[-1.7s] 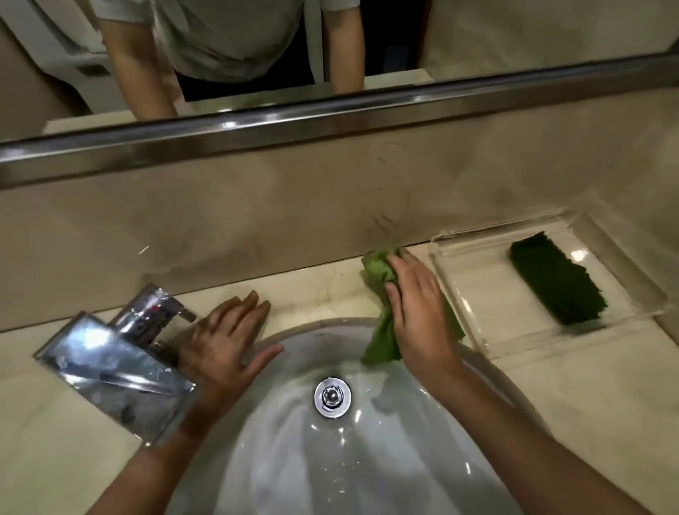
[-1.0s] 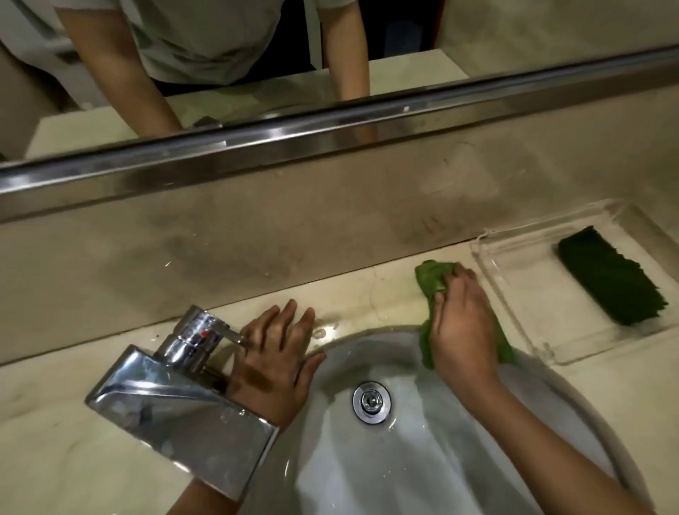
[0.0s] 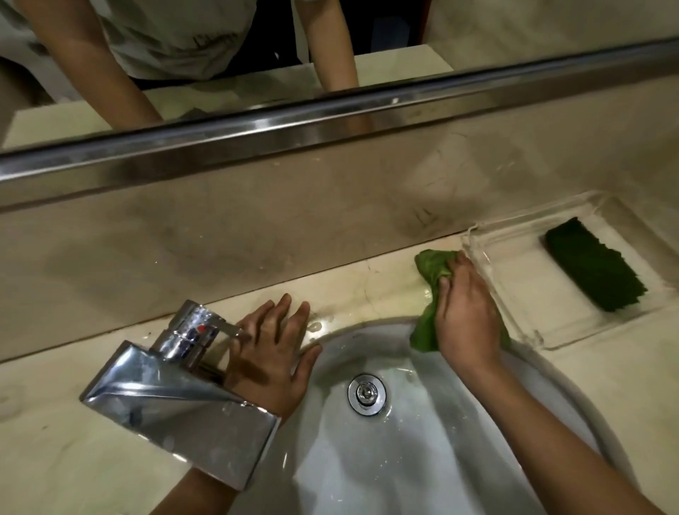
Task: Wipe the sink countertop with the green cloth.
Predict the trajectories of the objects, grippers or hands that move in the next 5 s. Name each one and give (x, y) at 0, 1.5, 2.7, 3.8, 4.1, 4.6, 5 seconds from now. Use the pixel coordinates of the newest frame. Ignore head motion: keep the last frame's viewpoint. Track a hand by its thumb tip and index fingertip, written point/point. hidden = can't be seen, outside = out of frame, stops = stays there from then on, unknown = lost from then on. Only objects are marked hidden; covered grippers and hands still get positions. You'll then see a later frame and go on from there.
light green cloth: (435, 292) (432, 287) (301, 318) (285, 312) (324, 319) (322, 304) (255, 347)
left hand: (315, 338)/(300, 303) (315, 340)/(298, 302) (309, 338)/(267, 299) (124, 489)/(123, 449) (136, 451)/(125, 408) stops
right hand: (448, 279)/(456, 268) (435, 287)/(448, 264) (316, 337)/(298, 305) (289, 329)/(280, 300) (333, 330)/(320, 302) (330, 314)/(321, 288) (280, 350)/(260, 329)

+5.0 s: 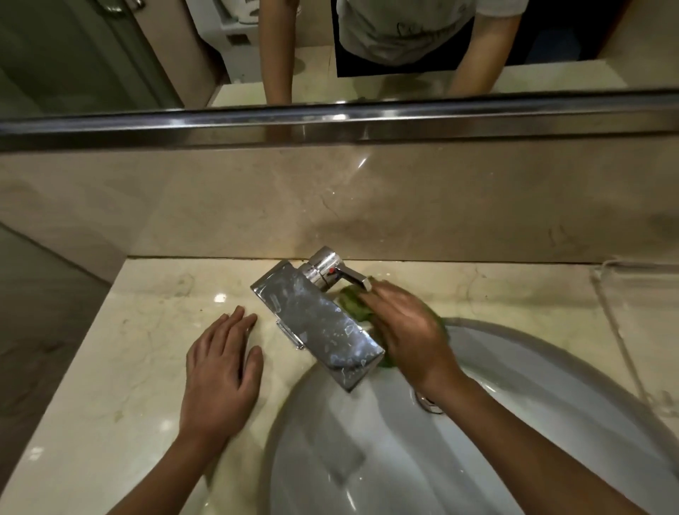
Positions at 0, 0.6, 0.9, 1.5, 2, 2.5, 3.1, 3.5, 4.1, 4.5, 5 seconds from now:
light green cloth: (359, 306) (411, 339) (347, 411) (257, 372) (288, 360) (311, 364) (272, 395) (206, 381) (230, 376) (233, 415) (302, 448)
left hand: (256, 347)/(255, 316) (259, 346)/(257, 313) (232, 344)/(244, 325) (169, 349)/(190, 314) (173, 352)/(191, 316) (175, 351)/(191, 316) (177, 350)/(191, 314) (169, 346)/(190, 314) (169, 344)/(190, 314) (167, 344)/(188, 314) (195, 428)/(220, 393)
right hand: (378, 315)/(367, 292) (420, 347)/(411, 316) (354, 418)/(339, 383) (278, 399)/(254, 365) (309, 394)/(285, 353) (327, 392)/(307, 353) (289, 428)/(266, 392) (221, 397)/(207, 375) (241, 392)/(227, 374) (244, 430)/(230, 414) (322, 472)/(292, 443)

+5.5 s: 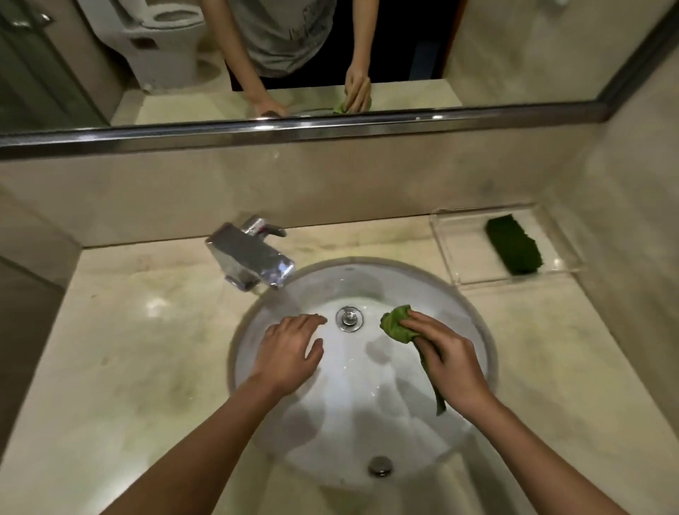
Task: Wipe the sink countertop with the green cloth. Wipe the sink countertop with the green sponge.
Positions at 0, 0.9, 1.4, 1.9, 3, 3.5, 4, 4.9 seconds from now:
light green cloth: (403, 329) (453, 242) (468, 253) (468, 253) hidden hidden hidden hidden
dark green sponge pad: (513, 244) (513, 244) (503, 237) (504, 223) (147, 327) (138, 322) (166, 309) (169, 292)
left hand: (318, 341)/(321, 328) (377, 272)/(378, 255) (388, 255)/(386, 244) (374, 269)/(374, 257) (47, 395)/(48, 377) (77, 304)/(87, 289) (101, 289)/(110, 267) (96, 289)/(112, 271)
right hand: (416, 339)/(401, 320) (455, 239)/(453, 223) (498, 244)/(503, 220) (515, 230)/(510, 207) (142, 348)/(132, 325) (124, 300)/(132, 292) (141, 311)/(142, 293) (142, 292)/(145, 276)

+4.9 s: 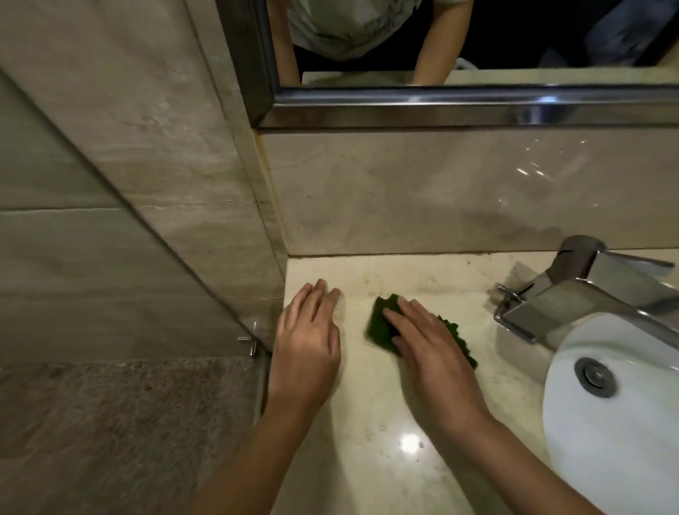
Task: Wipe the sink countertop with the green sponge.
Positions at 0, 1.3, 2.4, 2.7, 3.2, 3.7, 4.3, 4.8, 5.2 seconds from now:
dark green sponge pad: (408, 331) (348, 316) (453, 281) (335, 293) (415, 279) (383, 330) (431, 293) (416, 347) (350, 334)
left hand: (326, 320)/(332, 293) (246, 307)/(254, 289) (261, 322)/(270, 303) (251, 325)/(260, 303) (325, 301)/(330, 273) (318, 309)/(328, 276) (321, 308)/(331, 274) (319, 307)/(330, 276) (292, 292)/(315, 277)
right hand: (397, 334)/(388, 307) (340, 330)/(326, 299) (449, 292)/(446, 264) (329, 305)/(319, 271) (396, 284)/(393, 257) (372, 346)/(357, 317) (423, 305)/(415, 276) (405, 361)/(392, 330) (344, 345)/(330, 321)

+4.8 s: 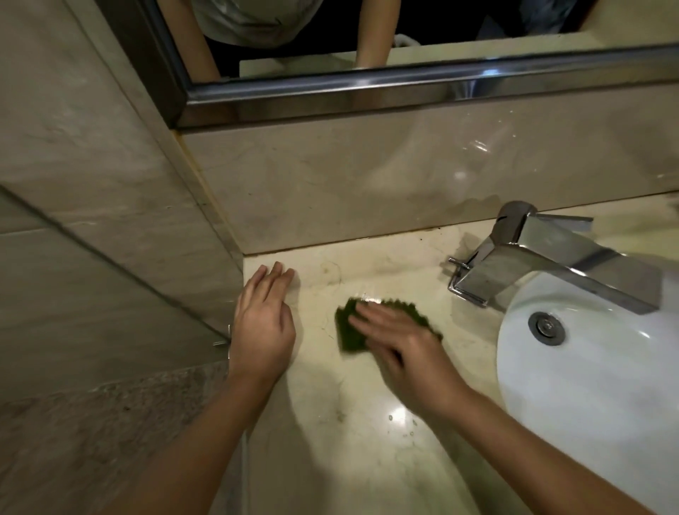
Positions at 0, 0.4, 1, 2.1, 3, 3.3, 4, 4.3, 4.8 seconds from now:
dark green sponge pad: (377, 326) (312, 323) (295, 296) (315, 305) (367, 343) (370, 343) (413, 356) (423, 324) (414, 402)
left hand: (279, 302)/(288, 269) (249, 290)/(270, 272) (202, 301)/(221, 278) (232, 328)/(245, 299) (271, 302)/(277, 266) (270, 303)/(276, 269) (271, 310)/(280, 277) (273, 308)/(281, 276) (299, 345)/(298, 310)
right hand: (369, 341)/(352, 314) (308, 334)/(291, 313) (287, 311)/(272, 289) (311, 315)/(292, 294) (368, 364)/(346, 340) (367, 360)/(346, 336) (410, 370)/(391, 345) (420, 337)/(403, 312) (410, 425)/(387, 401)

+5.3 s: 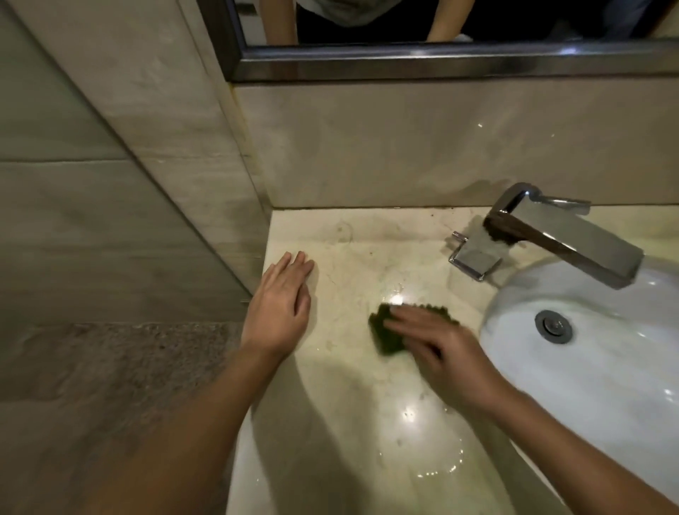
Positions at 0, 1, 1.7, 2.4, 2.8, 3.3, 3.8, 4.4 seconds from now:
dark green sponge pad: (405, 328) (326, 356) (271, 368) (307, 404) (345, 411) (410, 389) (402, 344) (420, 420)
left hand: (303, 283)/(309, 257) (247, 278)/(262, 257) (222, 299)/(238, 277) (279, 308)/(295, 281) (302, 314)/(313, 285) stops
right hand: (403, 339)/(386, 314) (325, 376)/(301, 353) (270, 389)/(250, 367) (303, 422)/(284, 397) (339, 433)/(322, 407) (416, 392)/(398, 372) (401, 358)/(383, 340) (421, 426)/(401, 409)

